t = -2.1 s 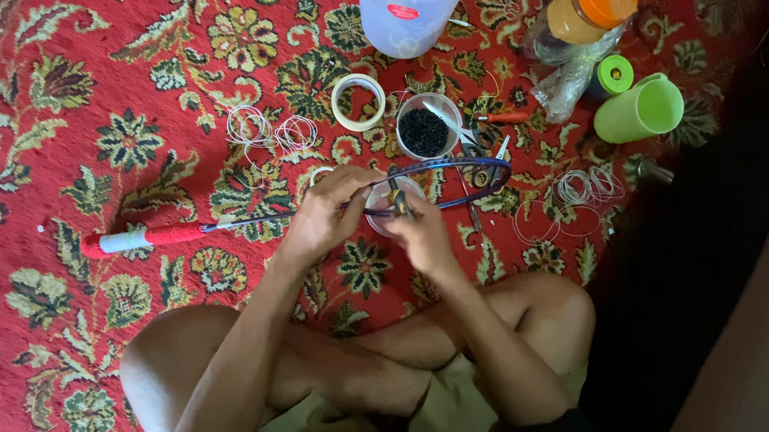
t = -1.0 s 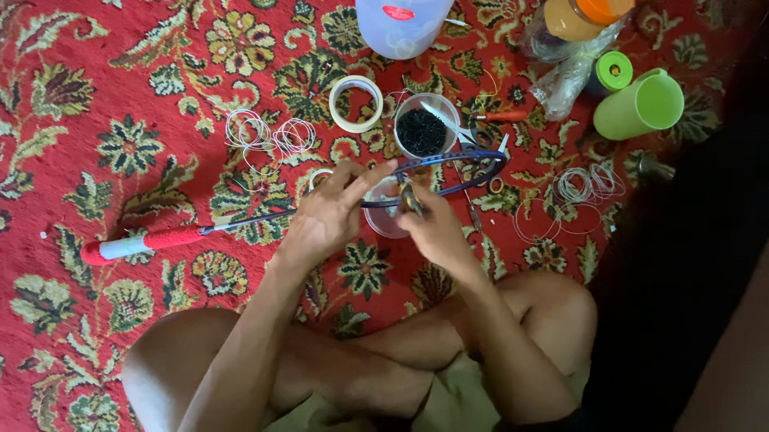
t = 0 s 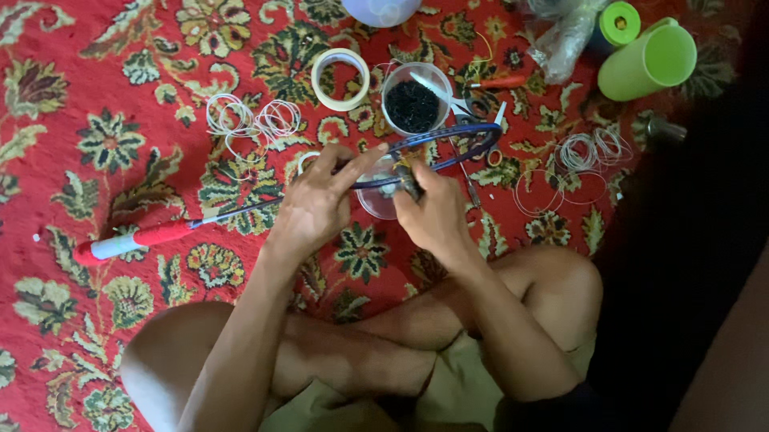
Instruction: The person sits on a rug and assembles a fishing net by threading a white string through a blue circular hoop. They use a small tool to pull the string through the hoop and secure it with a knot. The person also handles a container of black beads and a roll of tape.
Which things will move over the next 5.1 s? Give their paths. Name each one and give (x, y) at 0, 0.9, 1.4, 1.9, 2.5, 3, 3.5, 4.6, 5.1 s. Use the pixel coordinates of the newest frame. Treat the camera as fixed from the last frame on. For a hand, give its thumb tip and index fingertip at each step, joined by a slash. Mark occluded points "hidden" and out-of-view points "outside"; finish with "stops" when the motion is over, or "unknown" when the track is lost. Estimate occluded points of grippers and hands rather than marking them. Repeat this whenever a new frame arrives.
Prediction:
blue badminton racket with red and white grip: (280, 200) (280, 204) (280, 202) (264, 189) (273, 196) (273, 195) (280, 194) (299, 191) (300, 191)
yellow and black pliers: (406, 179) (407, 183) (417, 179) (394, 193) (412, 182) (403, 176) (417, 168) (426, 175) (429, 166)
clear round plastic lid: (383, 190) (383, 190) (383, 190) (386, 188) (363, 257) stops
left hand: (339, 183)/(384, 154) (335, 191)/(387, 149) (336, 190)/(392, 155) (317, 171)/(374, 130) (346, 160)/(380, 137) (345, 160)/(381, 138) (346, 164)/(392, 135) (366, 174)/(407, 141) (365, 166)/(412, 136)
right hand: (397, 197)/(398, 181) (405, 216)/(394, 200) (408, 200)/(399, 183) (399, 212)/(402, 189) (412, 212)/(391, 189) (411, 206)/(374, 175) (415, 185)/(412, 159) (433, 211)/(404, 168) (430, 184)/(422, 148)

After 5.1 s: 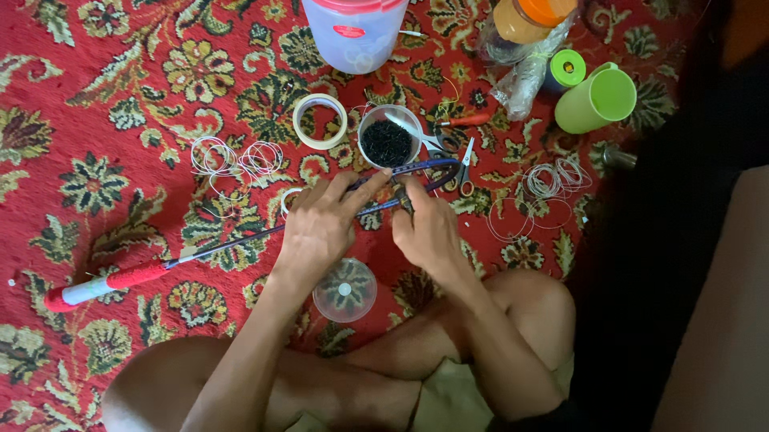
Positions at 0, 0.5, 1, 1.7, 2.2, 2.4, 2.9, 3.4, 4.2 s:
blue badminton racket with red and white grip: (281, 229) (270, 240) (269, 238) (270, 238) (277, 237) stops
yellow and black pliers: (404, 200) (386, 216) (382, 214) (396, 211) (404, 214) (403, 215) (404, 214) (402, 216) (411, 237)
left hand: (343, 204)/(385, 176) (335, 212)/(373, 182) (332, 212)/(375, 180) (344, 213)/(379, 187) (341, 221)/(385, 188) (342, 218)/(390, 186) (345, 223)/(393, 185) (344, 219)/(391, 185) (343, 205)/(368, 169)
right hand: (405, 217)/(397, 184) (398, 247)/(369, 204) (389, 240)/(383, 192) (394, 235)/(379, 205) (404, 243)/(384, 204) (398, 237)/(380, 208) (413, 238)/(385, 205) (416, 242)/(383, 206) (413, 259)/(414, 249)

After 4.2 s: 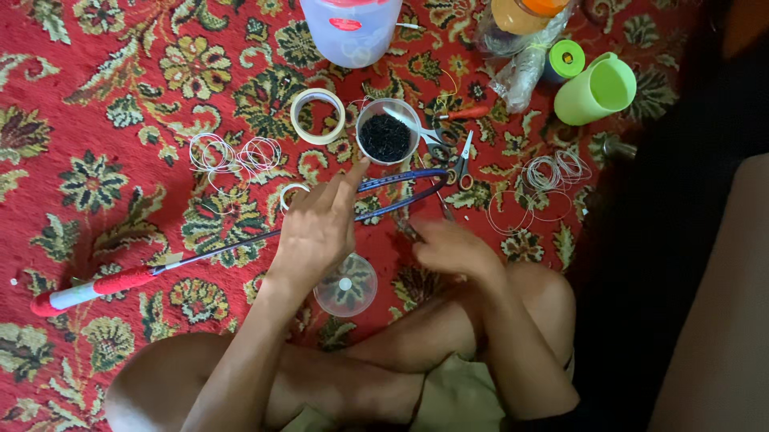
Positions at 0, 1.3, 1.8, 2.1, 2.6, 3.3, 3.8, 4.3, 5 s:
blue badminton racket with red and white grip: (278, 233) (227, 96) (197, 80) (174, 80) (207, 64) (205, 71) (197, 74) (201, 80) (203, 82)
yellow and black pliers: (410, 230) hidden hidden (391, 247) (391, 247) (391, 247) (391, 247) hidden hidden
clear tub of black beads: (387, 132) (387, 132) (374, 130) (382, 172) (382, 172) (375, 173) stops
left hand: (341, 200)/(365, 162) (319, 237)/(292, 183) (340, 213)/(344, 186) (338, 218)/(336, 190) (349, 229)/(342, 196) (348, 228)/(342, 195) (342, 230)/(344, 193) (344, 232)/(346, 195) (344, 232)/(349, 197)
right hand: (412, 253)/(413, 243) (416, 185)/(410, 197) (371, 177)/(380, 151) (387, 175)/(395, 174) (389, 161)/(404, 138) (411, 166)/(400, 160) (384, 211)/(372, 200) (369, 213)/(361, 210) (367, 213)/(361, 207)

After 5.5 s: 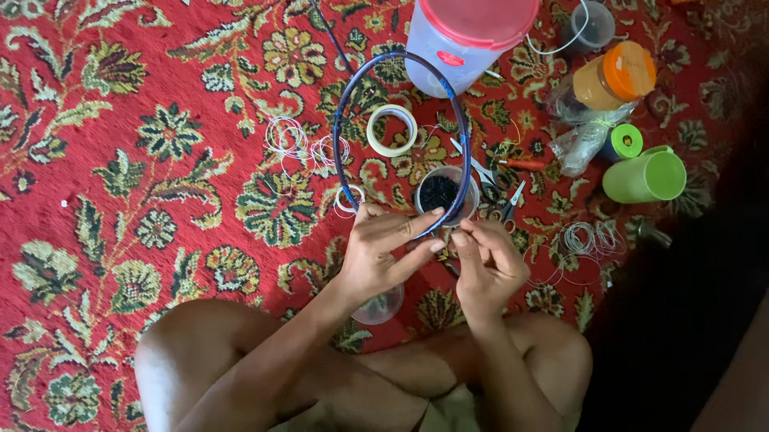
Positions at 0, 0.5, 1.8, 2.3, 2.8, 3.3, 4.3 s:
left hand: (439, 244)/(440, 210) (426, 240)/(443, 211) (425, 247)/(446, 216) (430, 247)/(440, 210) (431, 244)/(437, 204) (421, 244)/(436, 205) (425, 247)/(431, 212)
right hand: (462, 233)/(463, 225) (439, 247)/(440, 245) (435, 242)/(447, 236) (442, 236)/(450, 224) (441, 243)/(445, 236) (439, 242)/(442, 236) (470, 206)/(465, 211)

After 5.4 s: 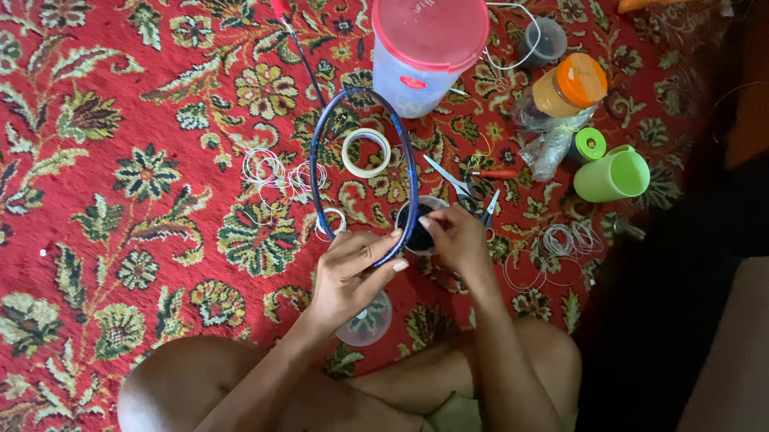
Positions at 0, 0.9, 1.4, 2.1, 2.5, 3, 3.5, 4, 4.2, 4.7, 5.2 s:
blue badminton racket with red and white grip: (326, 108) (325, 111) (320, 112) (313, 115) (313, 112) (311, 114) (314, 116) (315, 117) (314, 118) (325, 116) (332, 115)
right hand: (422, 221)/(428, 218) (446, 249)/(430, 246) (424, 259)/(423, 249) (420, 259)/(416, 253) (413, 254)/(408, 247) (406, 255)/(405, 251) (429, 252)/(428, 243) (419, 247)/(436, 233) (423, 251)/(442, 239) (413, 253)/(432, 239) (410, 251)/(419, 251)

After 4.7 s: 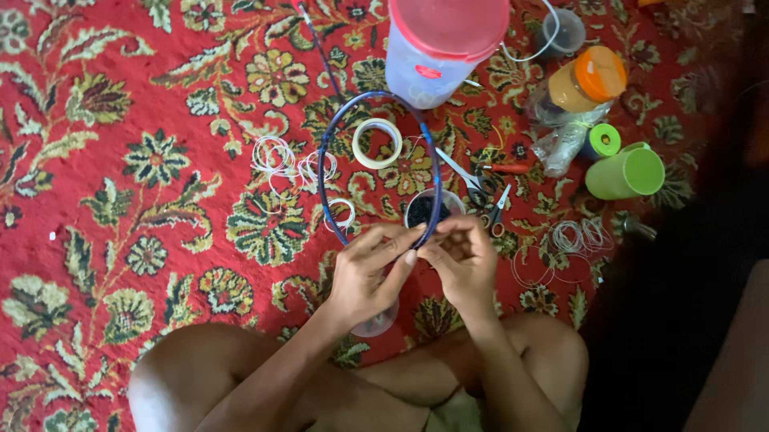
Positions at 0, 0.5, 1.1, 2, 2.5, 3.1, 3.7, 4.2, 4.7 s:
blue badminton racket with red and white grip: (342, 104) (349, 104) (343, 104) (347, 110) (315, 90) (257, 22) (535, 184) (529, 205) (496, 215)
yellow and black pliers: hidden hidden hidden (450, 267) (436, 272) (463, 251) (537, 263) (513, 241) (478, 242)
left hand: (412, 254)/(424, 232) (416, 252)/(428, 229) (416, 253)/(427, 230) (422, 259)/(403, 205) (387, 249)/(392, 218) (66, 238)/(142, 226) (290, 202)/(325, 189) (326, 193)/(355, 190) (314, 188)/(323, 216)
right hand: (425, 247)/(445, 233) (423, 245)/(431, 245) (426, 243)/(426, 260) (444, 284)/(456, 267) (434, 291)/(439, 277) (451, 254)/(451, 258) (502, 241)/(515, 258) (495, 231)/(500, 243) (456, 240)/(465, 245)

